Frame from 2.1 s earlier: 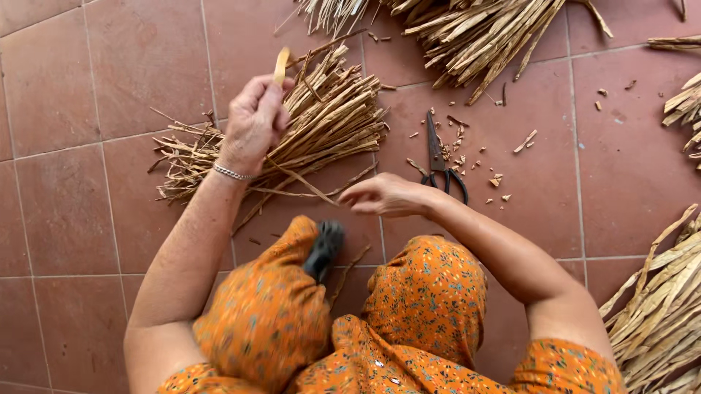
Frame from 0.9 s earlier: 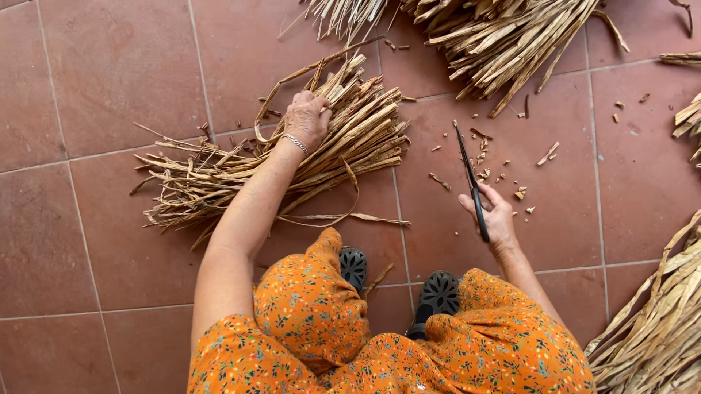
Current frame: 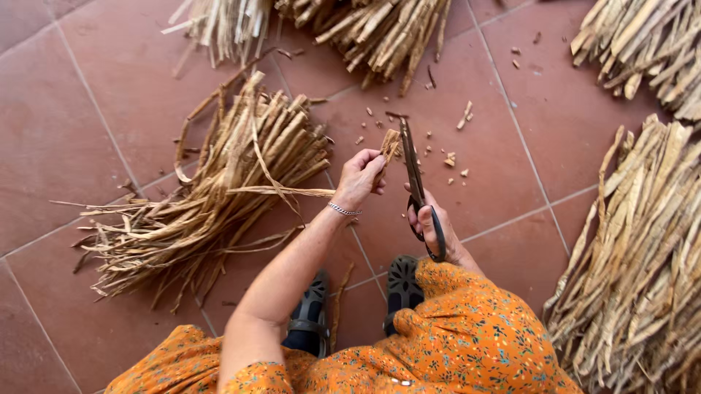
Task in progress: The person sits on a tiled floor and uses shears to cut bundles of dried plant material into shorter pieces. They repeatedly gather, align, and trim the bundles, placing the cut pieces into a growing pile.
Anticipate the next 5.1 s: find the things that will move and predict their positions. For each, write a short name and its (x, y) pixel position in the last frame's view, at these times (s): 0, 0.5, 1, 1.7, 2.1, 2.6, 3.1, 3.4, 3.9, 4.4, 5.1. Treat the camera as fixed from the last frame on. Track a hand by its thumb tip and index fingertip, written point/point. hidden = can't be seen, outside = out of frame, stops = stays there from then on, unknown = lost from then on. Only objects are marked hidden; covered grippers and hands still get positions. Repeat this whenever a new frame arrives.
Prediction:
black metal shears: (418, 195) (405, 211) (415, 206) (383, 215) (384, 214) (386, 208) (384, 201) (387, 202) (391, 206) (383, 209) (378, 206)
small bunch of dried stalks: (367, 170) (362, 191) (341, 195) (117, 312) (188, 177) (222, 157) (318, 211) (325, 209) (315, 202) (271, 156) (328, 205)
left hand: (384, 156)/(387, 159) (374, 182)/(378, 183) (358, 179)/(361, 181) outside (212, 135)/(210, 140) (236, 145)/(238, 151) (338, 201)/(338, 201) (346, 204)/(345, 206) (328, 186)/(327, 190) (287, 151)/(277, 148) (351, 199)/(347, 192)
right hand: (425, 209)/(409, 185) (405, 222)/(400, 204) (417, 212)/(405, 208) (384, 226)/(382, 214) (384, 226)/(383, 214) (388, 221)/(387, 210) (391, 217)/(381, 196) (390, 216)/(384, 198) (394, 213)/(385, 208) (385, 221)/(380, 211) (380, 218)/(378, 195)

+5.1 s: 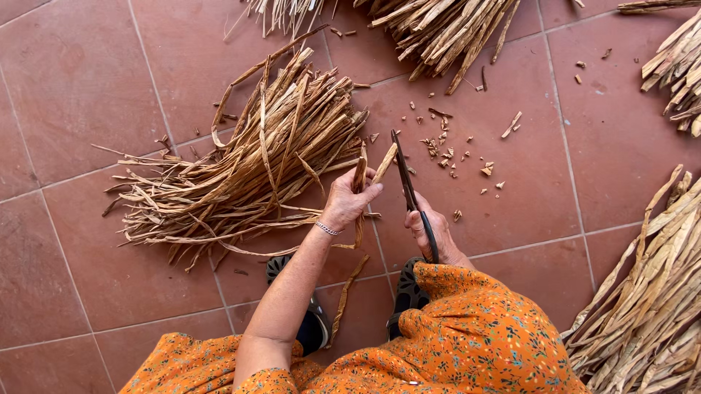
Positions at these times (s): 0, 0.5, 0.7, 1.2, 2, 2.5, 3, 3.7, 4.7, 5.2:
black metal shears: (412, 199) (408, 203) (410, 204) (414, 203) (404, 206) (424, 201) (407, 207) (401, 205) stops
small bunch of dried stalks: (357, 190) (360, 192) (358, 194) (338, 159) (353, 190) (329, 178) (350, 176) (356, 189) (350, 186) (357, 192)
left hand: (382, 188)/(378, 179) (381, 181)/(380, 184) (376, 183)/(375, 187) (347, 147)/(337, 145) (370, 181)/(368, 182) (345, 167)/(336, 165) (362, 165)/(356, 162) (370, 180)/(370, 178) (368, 182)/(363, 179) (374, 185)/(370, 187)
right hand: (411, 211)/(410, 187) (405, 214)/(406, 200) (409, 210)/(403, 207) (409, 211)/(409, 201) (403, 216)/(402, 206) (423, 203)/(414, 202) (408, 212)/(406, 208) (400, 214)/(399, 207) stops

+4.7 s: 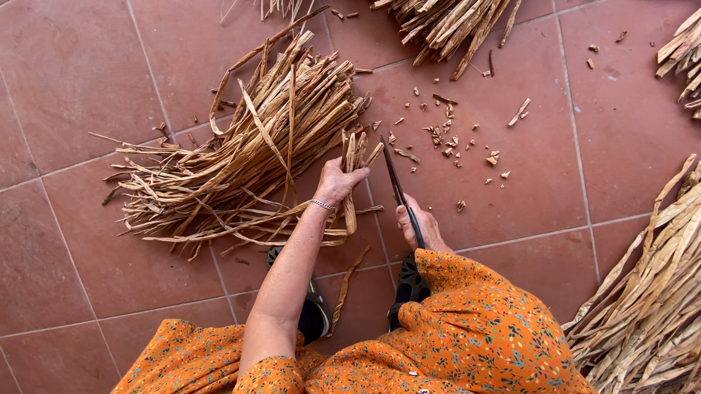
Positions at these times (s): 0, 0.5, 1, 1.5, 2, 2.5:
black metal shears: (400, 197) (400, 197) (427, 189) (431, 182) (426, 177) (438, 181)
small bunch of dried stalks: (349, 175) (356, 182) (319, 170) (277, 167) (305, 180) (361, 210)
left hand: (368, 171)/(362, 168) (374, 175)/(370, 176) (334, 155)/(331, 153) (285, 154)/(268, 153) (319, 168)/(316, 164) (372, 219)/(372, 207)
right hand: (399, 209)/(401, 194) (398, 208)/(398, 197) (420, 195)/(419, 188) (428, 202)/(441, 178) (424, 196)/(436, 179) (415, 184)/(402, 175)

